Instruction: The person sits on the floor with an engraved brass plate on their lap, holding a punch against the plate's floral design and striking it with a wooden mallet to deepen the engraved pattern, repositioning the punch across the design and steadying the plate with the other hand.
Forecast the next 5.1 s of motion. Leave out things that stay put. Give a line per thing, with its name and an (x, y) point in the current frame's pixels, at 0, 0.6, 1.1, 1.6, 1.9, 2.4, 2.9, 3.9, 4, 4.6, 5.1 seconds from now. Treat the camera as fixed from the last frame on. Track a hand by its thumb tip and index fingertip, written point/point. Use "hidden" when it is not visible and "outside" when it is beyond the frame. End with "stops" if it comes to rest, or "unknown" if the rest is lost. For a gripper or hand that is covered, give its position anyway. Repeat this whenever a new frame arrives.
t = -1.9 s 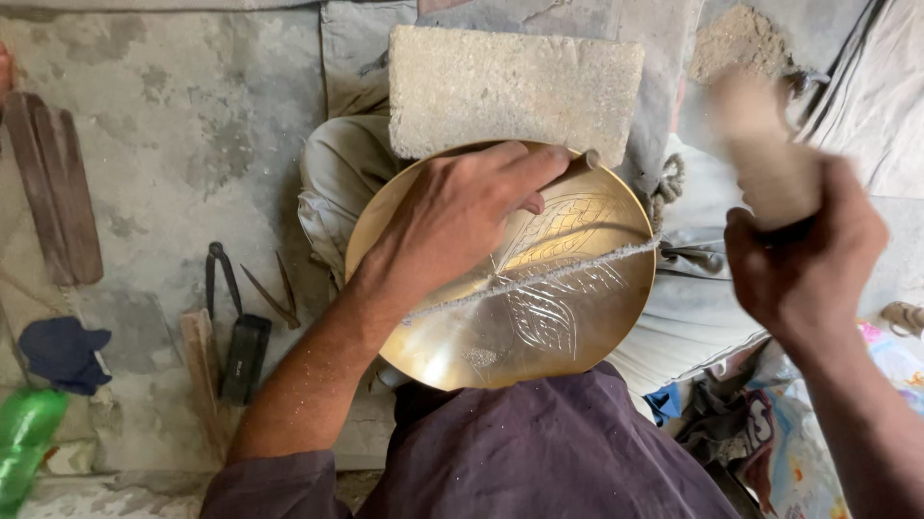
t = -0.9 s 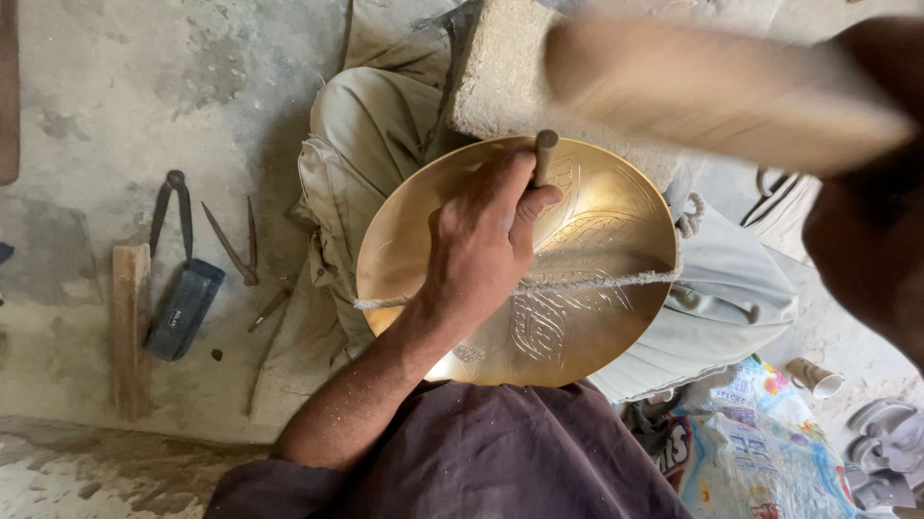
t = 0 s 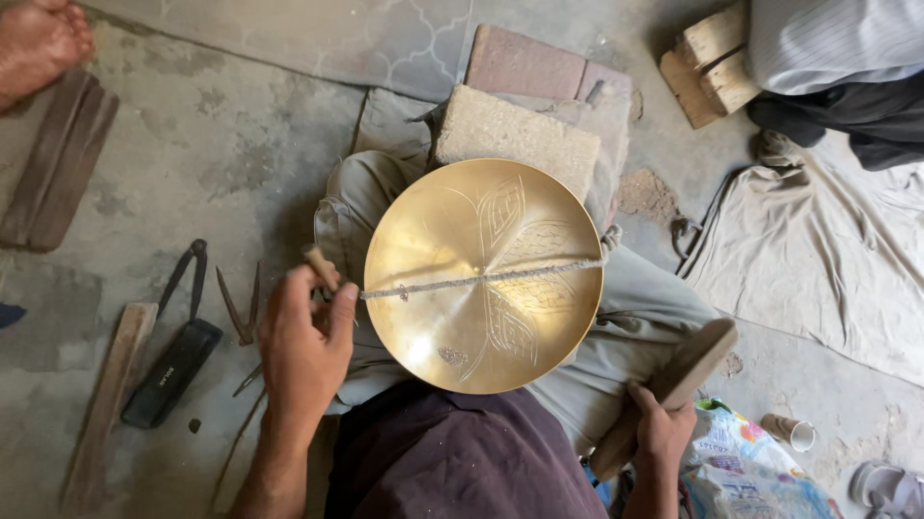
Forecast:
round engraved brass plate: (484, 275) (512, 279) (498, 271) (495, 268) (494, 265) (501, 253) stops
wooden bar mallet: (664, 398) (676, 428) (656, 330) (663, 266) (666, 232) (706, 317) (713, 340) (653, 370) (683, 375) (739, 347) (693, 347)
slim engraving punch: (326, 277) (384, 289) (391, 287) (399, 278) (409, 237) (652, 251) (652, 272) (652, 295) (654, 293) (654, 282) (639, 231)
knotted pale rope: (484, 278) (512, 291) (504, 281) (509, 278) (516, 254) (636, 244) stops
left hand: (353, 287)/(328, 277) (410, 308)/(389, 281) (413, 306)/(401, 286) (418, 295)/(400, 291) (429, 251)/(413, 246) (644, 271)/(660, 239) (630, 277)/(650, 267) (634, 286)/(647, 292) (634, 280)/(647, 281) (629, 276)/(653, 274) (632, 249)/(640, 227)
right hand: (635, 378)/(652, 372) (638, 420)/(658, 414) (615, 346)/(650, 306) (623, 286)/(641, 252) (626, 260)/(645, 234) (665, 320)/(685, 314) (674, 364)/(699, 353) (641, 390)/(674, 377) (647, 385)/(685, 379) (683, 362)/(716, 348) (669, 375)/(695, 355)

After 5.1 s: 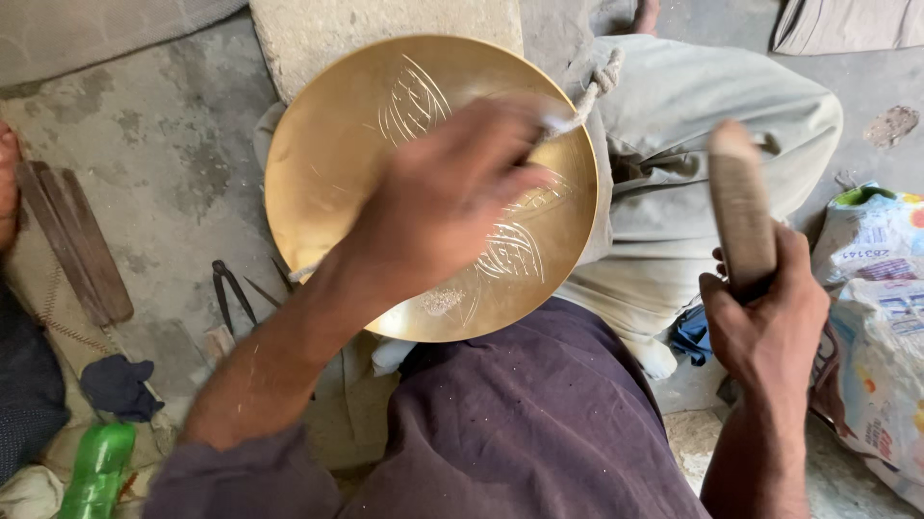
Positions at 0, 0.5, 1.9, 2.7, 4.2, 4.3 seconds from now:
wooden bar mallet: (744, 223) (720, 133) outside outside outside outside
slim engraving punch: (531, 141) (294, 44) (344, 8) (390, 3) (391, 22) (404, 17)
left hand: (532, 177)/(528, 135) (330, 55)/(302, 50) (383, 33)/outside (410, 40)/outside (395, 52)/(373, 13) (398, 52)/(389, 10)
right hand: (709, 277)/(749, 235) (666, 198)/(709, 167) (649, 19)/outside outside outside outside

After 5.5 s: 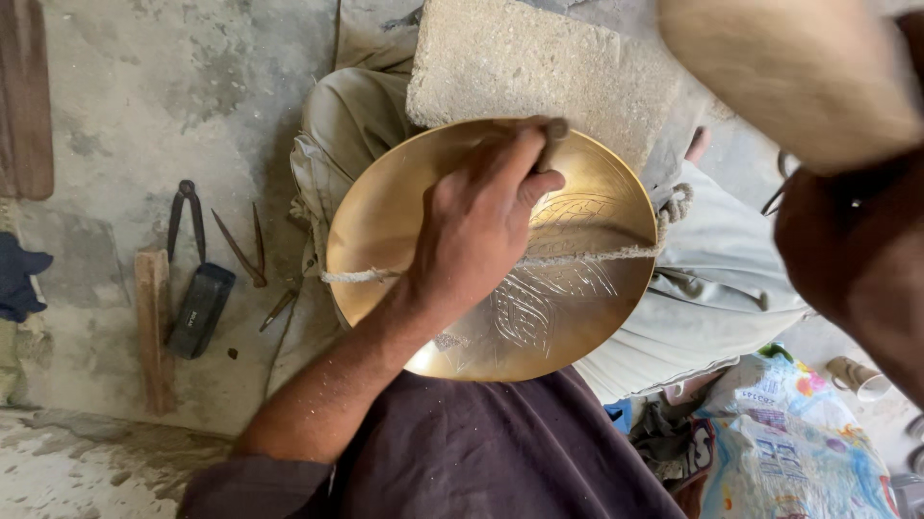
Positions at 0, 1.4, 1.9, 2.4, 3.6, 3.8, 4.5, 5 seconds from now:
wooden bar mallet: (801, 84) (592, 131) (738, 121) (855, 190) (765, 140) (751, 145) (628, 139) (689, 175)
slim engraving punch: (547, 150) hidden (552, 171) (624, 172) (599, 154) (583, 152) (376, 187) (204, 215)
knotted pale rope: (523, 264) (523, 264) (523, 264) (523, 264) (523, 264) (523, 264) (523, 264) (481, 265)
left hand: (560, 173)/(548, 130) (513, 188)/(488, 181) (561, 187)/(550, 146) (570, 179)/(609, 161) (557, 173)/(590, 139) (567, 179)/(577, 137) (513, 198)/(491, 184) (265, 226)/(250, 226)
right hand: (824, 168)/(811, 87) (761, 152)/(695, 72) (850, 170)/(804, 97) (789, 234)/(827, 191) (785, 206)/(801, 154) (782, 201)/(794, 149) (761, 189)/(751, 122) (640, 262)/(673, 203)

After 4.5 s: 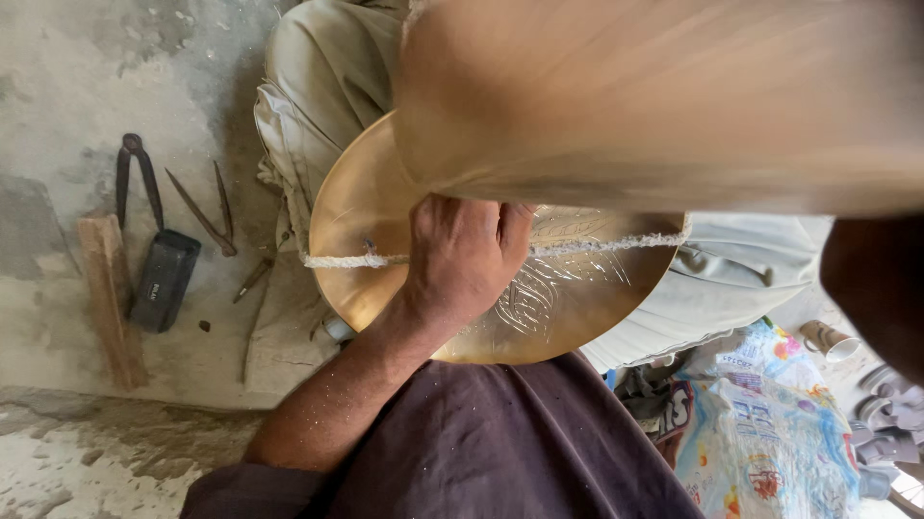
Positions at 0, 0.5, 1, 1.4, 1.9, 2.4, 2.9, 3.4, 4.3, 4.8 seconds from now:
wooden bar mallet: (679, 108) (765, 161) (730, 339) (753, 393) (839, 294) outside outside (693, 153) (725, 84) (713, 101)
slim engraving punch: (373, 173) (134, 213) (238, 336) (372, 333) (634, 185) (644, 164) (612, 159) (522, 188) (477, 193) (529, 177)
knotted pale rope: (534, 251) (487, 251) (494, 305) (507, 294) stops
left hand: (540, 182)/(514, 163) (223, 228)/(203, 225) (260, 349)/(264, 328) (430, 358)/(409, 315) (629, 231)/(641, 172) (619, 208)/(654, 143) (594, 203)/(613, 145) (555, 200)/(522, 182) (528, 200)/(498, 191) (562, 199)/(530, 183)
right hand: (842, 179)/(849, 94) (691, 264)/(738, 194) (679, 354)/(711, 302) (709, 375)/(740, 354) (765, 338)/(832, 294) (893, 258)/outside (898, 232)/outside (828, 207)/(845, 105) (791, 172)/(775, 67) outside/(894, 37)

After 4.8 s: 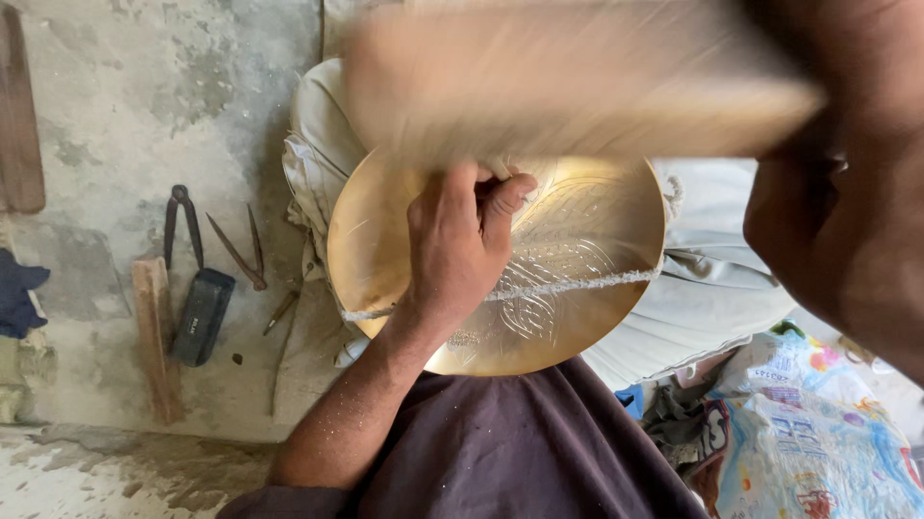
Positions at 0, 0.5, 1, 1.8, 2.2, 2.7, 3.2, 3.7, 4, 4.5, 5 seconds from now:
wooden bar mallet: (614, 79) (904, 123) (731, 244) (834, 122) (721, 127) (794, 99) (620, 123) (750, 136) (808, 172) (747, 155) (732, 145)
slim engraving punch: (500, 170) (617, 159) (652, 208) (580, 136) (533, 140) (534, 148) (481, 188) (583, 167) (606, 176) (546, 145) (580, 155)
left hand: (529, 186)/(502, 176) (580, 186)/(606, 150) (583, 185)/(616, 184) (565, 172)/(574, 124) (548, 178)/(527, 132) (543, 179)/(529, 138) (510, 193)/(483, 189) (555, 194)/(562, 166) (538, 185)/(585, 168) (552, 183)/(537, 144) (549, 184)/(561, 151)
right hand: (779, 93)/(721, 13) (826, 219)/(848, 139) (749, 272)/(776, 227) (777, 178)/(783, 121) (757, 169)/(762, 120) (749, 144)/(747, 107) (757, 136)/(757, 109) (764, 181)/(772, 168) (764, 211)/(777, 193) (796, 227)/(802, 165) (782, 181)/(779, 115)

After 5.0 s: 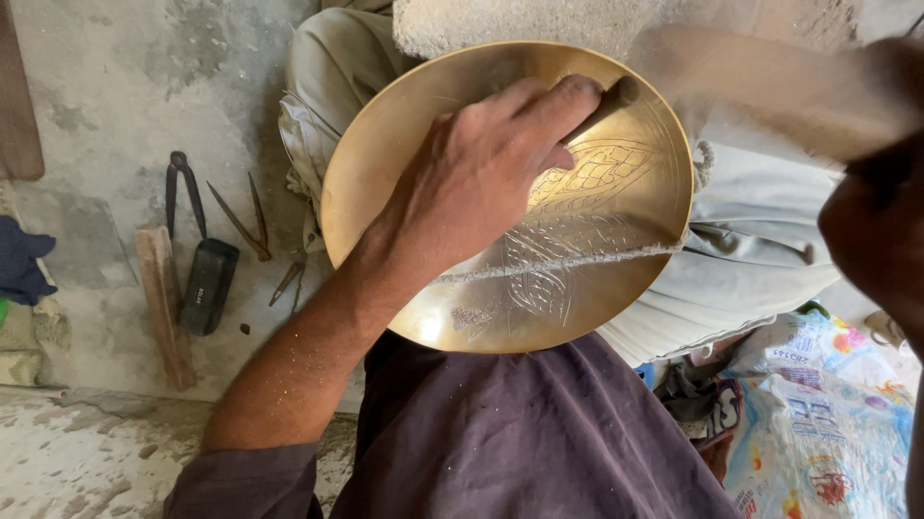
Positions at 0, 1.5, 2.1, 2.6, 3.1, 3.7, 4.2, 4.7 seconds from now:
wooden bar mallet: (787, 98) (624, 86) (902, 105) (788, 129) (756, 105) (821, 52) (633, 69) (704, 49)
slim engraving punch: (602, 111) (479, 172) (603, 139) (572, 107) (590, 114) (524, 130) (485, 152) (521, 149)
left hand: (565, 146)/(581, 105) (517, 163)/(479, 146) (567, 163)/(587, 133) (581, 149)/(573, 93) (577, 158)/(579, 104) (544, 158)/(519, 121) (519, 166)/(486, 157) (545, 172)/(520, 144)
right hand: (844, 142)/(852, 57) (832, 86)/(834, 27) (833, 186)/(843, 141) (844, 204)/(864, 137) (865, 170)/(870, 89) (833, 120)/(802, 22) (778, 88)/outside (906, 115)/outside

